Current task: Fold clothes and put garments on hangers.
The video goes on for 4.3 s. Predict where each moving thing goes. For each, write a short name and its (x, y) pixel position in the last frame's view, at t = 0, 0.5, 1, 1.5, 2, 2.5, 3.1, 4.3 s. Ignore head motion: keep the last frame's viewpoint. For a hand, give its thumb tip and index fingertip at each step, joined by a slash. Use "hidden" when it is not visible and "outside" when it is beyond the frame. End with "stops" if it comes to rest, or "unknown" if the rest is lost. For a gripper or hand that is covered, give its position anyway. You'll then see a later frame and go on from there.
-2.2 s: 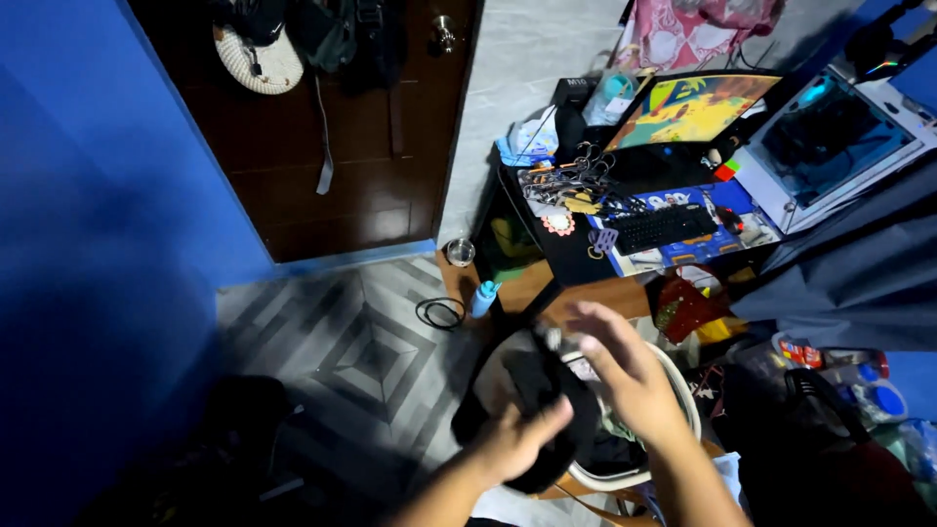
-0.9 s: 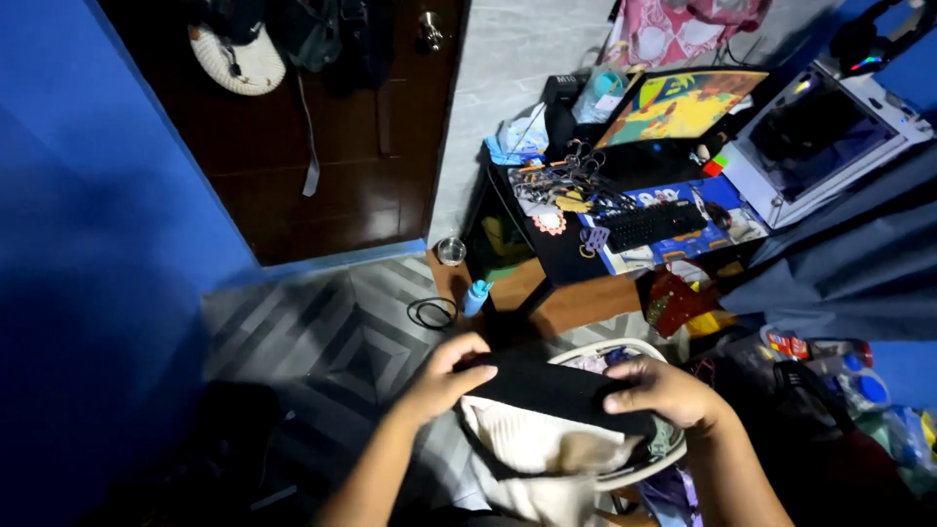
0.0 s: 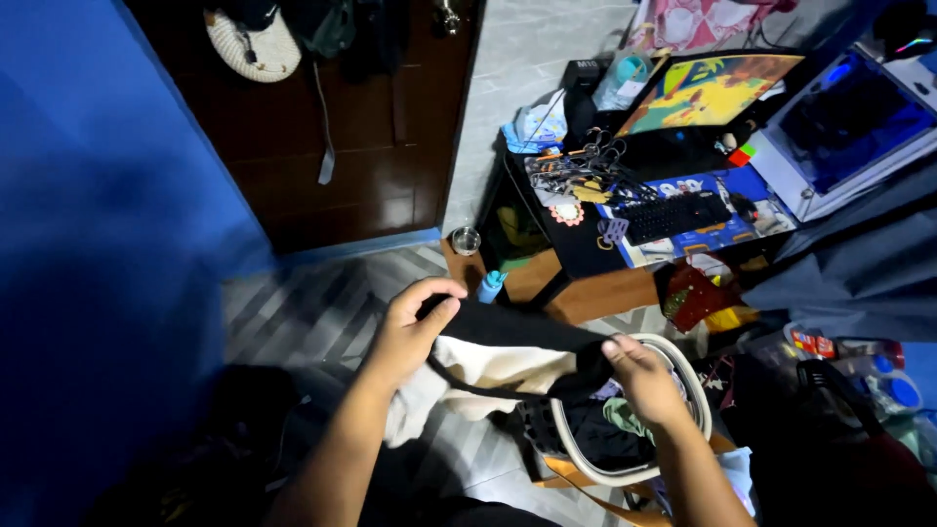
cream top with black collar: (501, 360) (519, 381) (506, 363) (488, 379) (513, 383) (496, 412) (526, 354) (514, 305)
left hand: (457, 303)/(461, 295) (429, 365)/(434, 334) (436, 324)/(431, 306) (397, 358)/(424, 314) (406, 348)/(405, 338) (396, 379)/(408, 371) (442, 333)/(445, 330) (430, 315)/(435, 309)
right hand: (609, 346)/(598, 345) (606, 379)/(595, 339) (609, 369)/(585, 357) (628, 410)/(613, 358) (614, 412)/(608, 389) (629, 402)/(619, 386) (612, 370)/(610, 357) (603, 275)/(601, 281)

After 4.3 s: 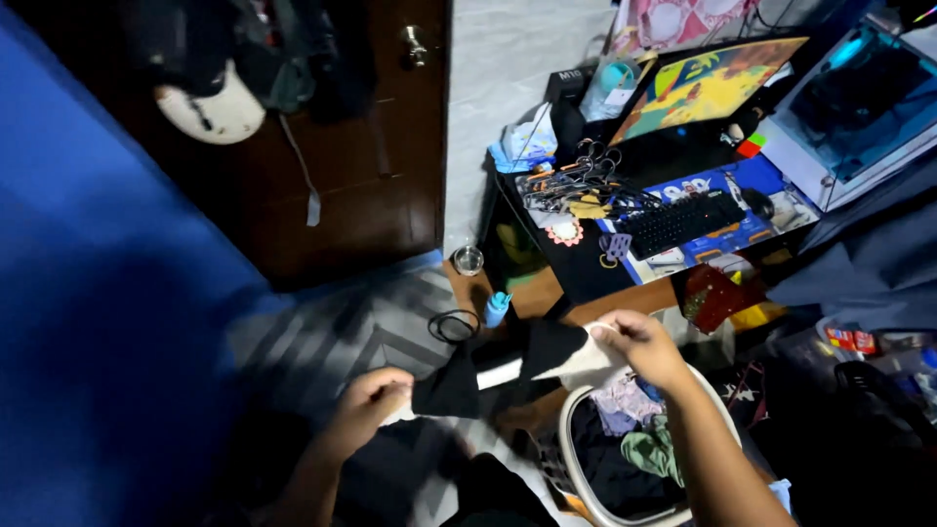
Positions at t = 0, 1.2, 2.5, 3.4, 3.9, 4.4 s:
cream top with black collar: (498, 373) (486, 247) (495, 233) (501, 189) (498, 194) (443, 227)
orange plastic hanger: hidden hidden (597, 133) (600, 162) (606, 116) (535, 235)
left hand: (405, 394)/(411, 385) (467, 239)/(471, 241) (468, 223)/(473, 223) (487, 183)/(487, 169) (477, 184)/(489, 161) (424, 209)/(440, 176)
right hand: (595, 331)/(594, 336) (614, 154)/(615, 156) (633, 121)/(634, 117) (669, 151)/(663, 148) (640, 133)/(641, 125) (587, 217)/(582, 215)

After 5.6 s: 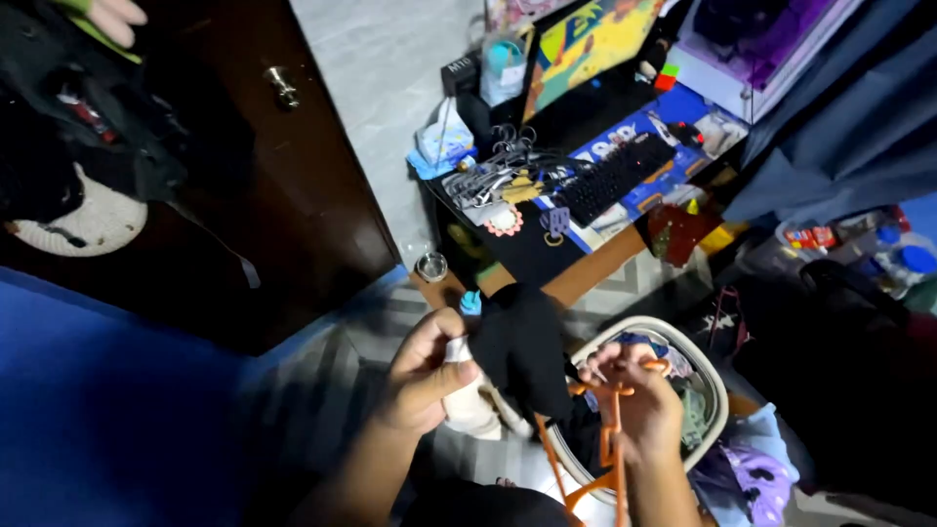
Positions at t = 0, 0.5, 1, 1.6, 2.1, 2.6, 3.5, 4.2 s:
cream top with black collar: (507, 366) (550, 426) (543, 425) (499, 413) (501, 415) (501, 408) (480, 384) (463, 385)
orange plastic hanger: (597, 446) (616, 459) (615, 432) (602, 409) (570, 413) (565, 378) (457, 360) (424, 354)
left hand: (469, 368)/(458, 351) (497, 424)/(488, 391) (497, 407)/(485, 377) (481, 403)/(475, 378) (480, 423)/(474, 402) (468, 408)/(457, 373) (436, 368)/(424, 363) (399, 360)/(401, 354)
right hand: (638, 369)/(629, 365) (739, 419)/(717, 445) (706, 398)/(700, 425) (704, 382)/(694, 414) (657, 382)/(640, 411) (598, 340)/(591, 369) (574, 380)/(578, 365) (543, 388)/(541, 353)

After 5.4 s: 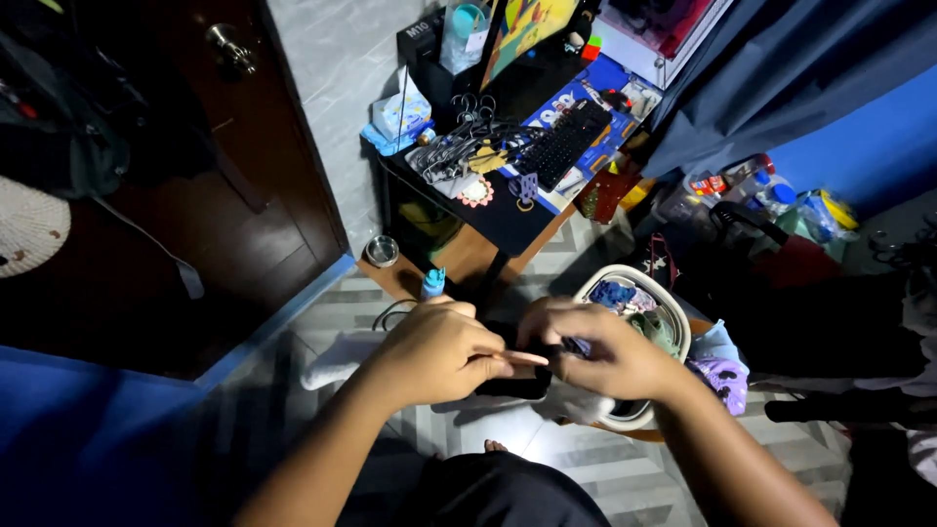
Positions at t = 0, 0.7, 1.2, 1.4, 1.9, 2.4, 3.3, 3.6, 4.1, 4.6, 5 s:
cream top with black collar: (520, 386) (533, 383) (536, 361) (546, 365) (605, 405) (752, 442) outside outside (926, 446) (927, 407) outside
orange plastic hanger: (520, 357) (497, 356) (501, 336) (526, 345) (625, 358) (787, 404) outside outside outside outside outside
left hand: (509, 376)/(489, 370) (496, 371)/(496, 357) (501, 350)/(506, 339) (525, 357)/(520, 345) (604, 370)/(605, 318) (706, 398)/(716, 383) (909, 511)/(907, 487) (881, 475)/(875, 458) outside (872, 347)/(859, 343) (889, 350)/(884, 333)
right hand: (555, 366)/(556, 351) (580, 328)/(578, 329) (591, 374)/(591, 337) (579, 370)/(584, 350) (642, 380)/(652, 365) (784, 425)/(787, 411) outside outside outside outside outside

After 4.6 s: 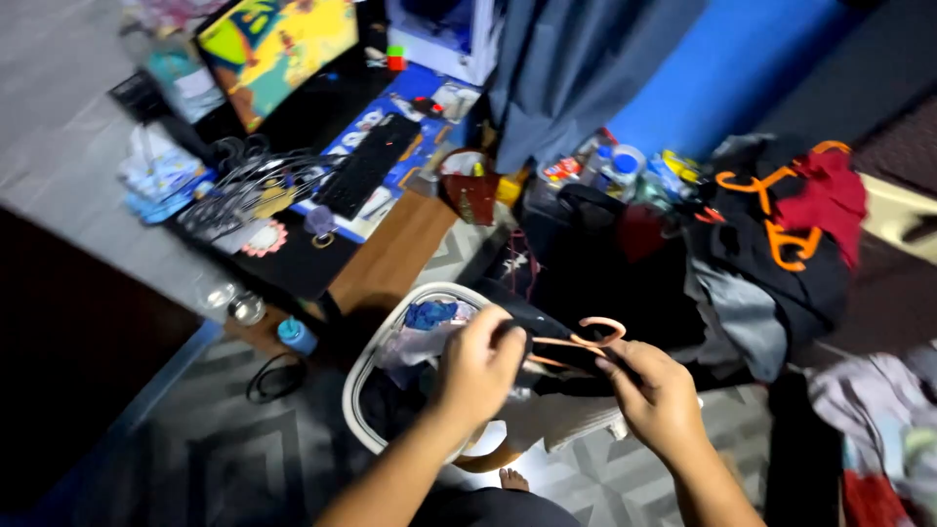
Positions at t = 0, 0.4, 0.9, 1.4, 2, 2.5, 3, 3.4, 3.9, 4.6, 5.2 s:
cream top with black collar: (553, 389) (589, 364) (652, 363) (701, 364) (737, 399) (773, 444) (826, 310) (864, 212) (842, 220) hidden hidden
orange plastic hanger: (580, 347) (618, 328) (673, 331) (697, 332) (746, 341) (849, 414) (806, 264) (780, 173) (768, 182) hidden hidden
left hand: (520, 332)/(514, 330) (538, 331)/(534, 313) (625, 356)/(622, 320) (691, 365)/(684, 316) (730, 357)/(708, 351) (811, 347)/(821, 292) (655, 318)/(651, 289) (590, 344)/(586, 323) (521, 393)/(514, 381) (401, 445)/(394, 439) (408, 439)/(393, 415)
right hand: (603, 365)/(608, 342) (634, 344)/(626, 323) (669, 346)/(662, 327) (689, 351)/(680, 330) (752, 409)/(731, 385) outside/(893, 468) unknown

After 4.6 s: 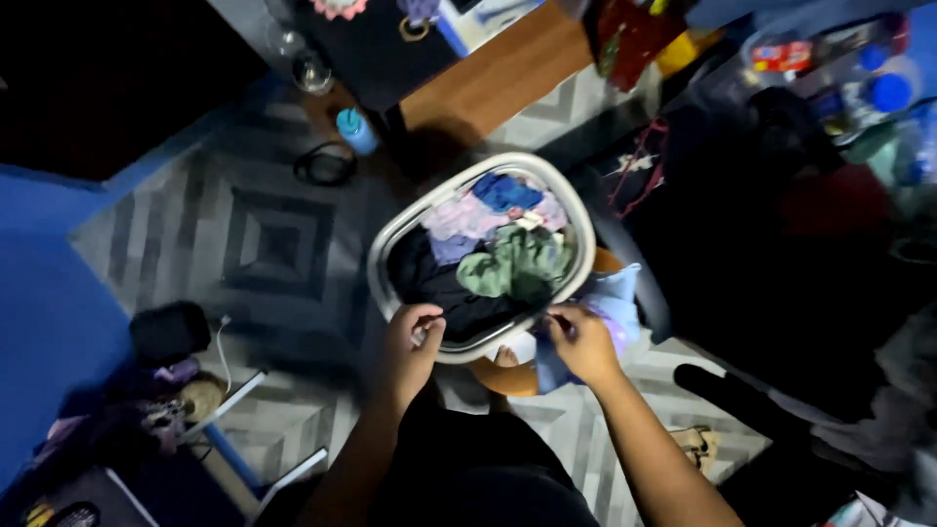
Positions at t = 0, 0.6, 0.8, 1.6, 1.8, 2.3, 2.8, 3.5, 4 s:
large black garment: (442, 293) (442, 293) (442, 293) (447, 265) (443, 272) (452, 292) (437, 307) (411, 268) (412, 261)
green and black garment: (515, 263) (515, 263) (515, 263) (515, 263) (515, 263) (538, 240) (558, 228) (547, 254) (481, 310)
left hand: (442, 322)/(438, 312) (449, 305)/(443, 274) (455, 305)/(447, 267) (445, 280)/(435, 276) (443, 311)/(429, 303) (469, 368)/(447, 366) (419, 435)/(407, 423) (475, 290)/(451, 251) (494, 342)/(469, 276)
right hand: (548, 321)/(550, 311) (519, 279)/(519, 263) (520, 286)/(520, 274) (459, 328)/(470, 303) (453, 347)/(456, 318) (532, 296)/(565, 256) (556, 254)/(569, 245) (581, 260)/(574, 241) (502, 313)/(493, 299)

